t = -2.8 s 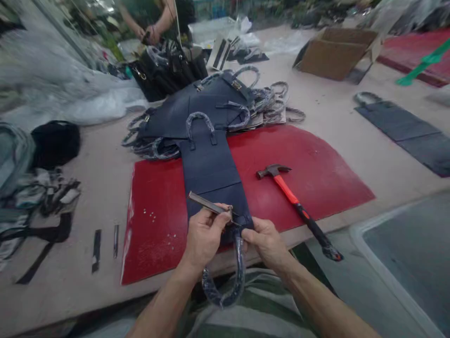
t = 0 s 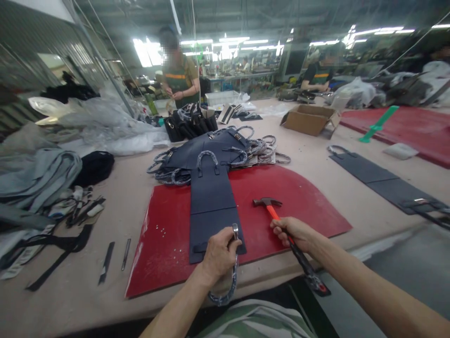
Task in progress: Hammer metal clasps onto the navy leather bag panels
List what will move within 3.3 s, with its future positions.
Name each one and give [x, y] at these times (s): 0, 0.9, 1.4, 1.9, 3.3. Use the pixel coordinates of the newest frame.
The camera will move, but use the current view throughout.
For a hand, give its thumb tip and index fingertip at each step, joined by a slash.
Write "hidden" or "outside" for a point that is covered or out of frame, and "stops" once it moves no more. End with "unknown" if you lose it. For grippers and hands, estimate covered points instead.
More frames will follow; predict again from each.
claw hammer with orange and black handle: hidden [296, 225] [280, 229] stops
two-pronged metal punch: [236, 232] [235, 231] [235, 233] [168, 215] [170, 224]
left hand: [211, 242]/[214, 243] [211, 243]/[214, 242] [211, 243]/[215, 242] [153, 222]/[150, 229] [166, 246]/[172, 244]

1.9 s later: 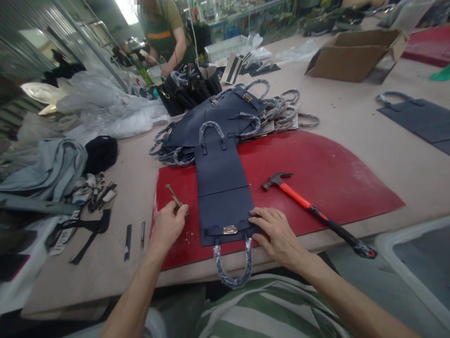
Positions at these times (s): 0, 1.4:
two-pronged metal punch: [175, 198] [178, 208]
left hand: [160, 207]/[159, 213] [176, 231]/[182, 228]
right hand: [230, 236]/[223, 225] [229, 221]/[221, 219]

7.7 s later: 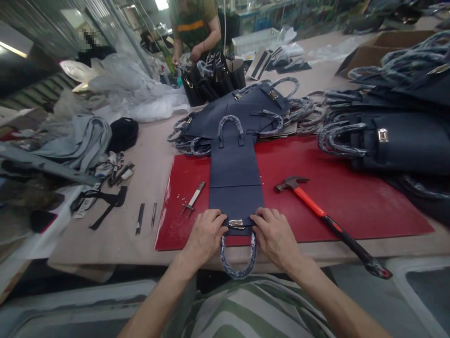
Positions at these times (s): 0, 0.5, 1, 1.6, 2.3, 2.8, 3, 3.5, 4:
navy leather bag panel with handles: [236, 185] [236, 185] [236, 185] [236, 185] [236, 185] [208, 184] [194, 183] [211, 187] [244, 195]
left hand: [197, 229]/[201, 221] [189, 221]/[189, 218] [187, 225]/[189, 219] [188, 226]/[192, 218] [213, 248]/[206, 219] unknown
right hand: [230, 228]/[225, 221] [240, 220]/[233, 216] [245, 218]/[240, 213] [243, 222]/[238, 216] [240, 220]/[236, 214] [190, 226]/[180, 203] [200, 232]/[194, 217] [209, 231]/[203, 219] [233, 228]/[234, 214]

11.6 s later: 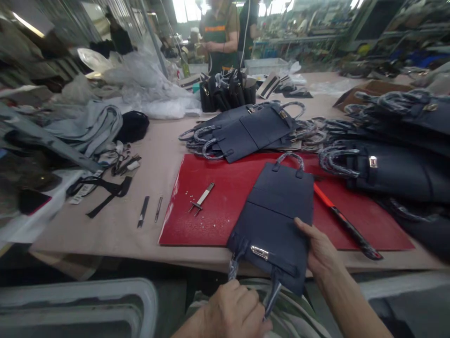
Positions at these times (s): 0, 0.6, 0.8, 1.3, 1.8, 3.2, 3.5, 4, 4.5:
navy leather bag panel with handles: [274, 216] [266, 168] [252, 191] stops
left hand: [242, 318]/[231, 322] [260, 302]/[257, 302] [258, 283]/[256, 288] [258, 296]/[254, 287] [193, 228]/[196, 223] [200, 228]/[202, 222] [199, 228]/[201, 220] [212, 233]/[214, 230] [206, 234]/[215, 235]
right hand: [264, 222]/[261, 214] [253, 167]/[251, 146] [244, 186]/[244, 179] [255, 237]/[258, 227] [247, 248]/[257, 235] [246, 244]/[252, 237] [244, 241]/[247, 229] [244, 241]/[247, 226] [243, 240]/[239, 227]

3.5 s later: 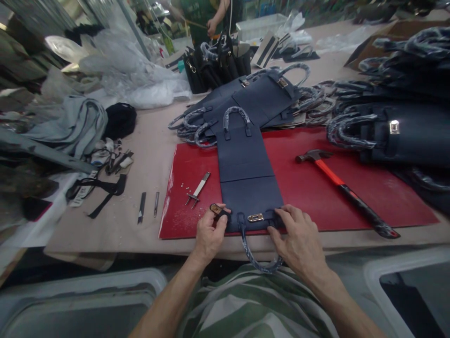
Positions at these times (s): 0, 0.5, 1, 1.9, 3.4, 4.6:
two-pronged metal punch: [199, 189] [199, 189] [199, 189] [199, 189] [209, 200] [202, 204]
left hand: [197, 218]/[199, 210] [211, 221]/[213, 218] [205, 223]/[215, 224] [219, 222]/[219, 213] [198, 205]/[195, 207] [184, 208]/[184, 202]
right hand: [247, 227]/[249, 214] [246, 226]/[249, 212] [246, 226]/[241, 213] [230, 215]/[225, 209] [230, 216]/[229, 207] [232, 217]/[229, 208]

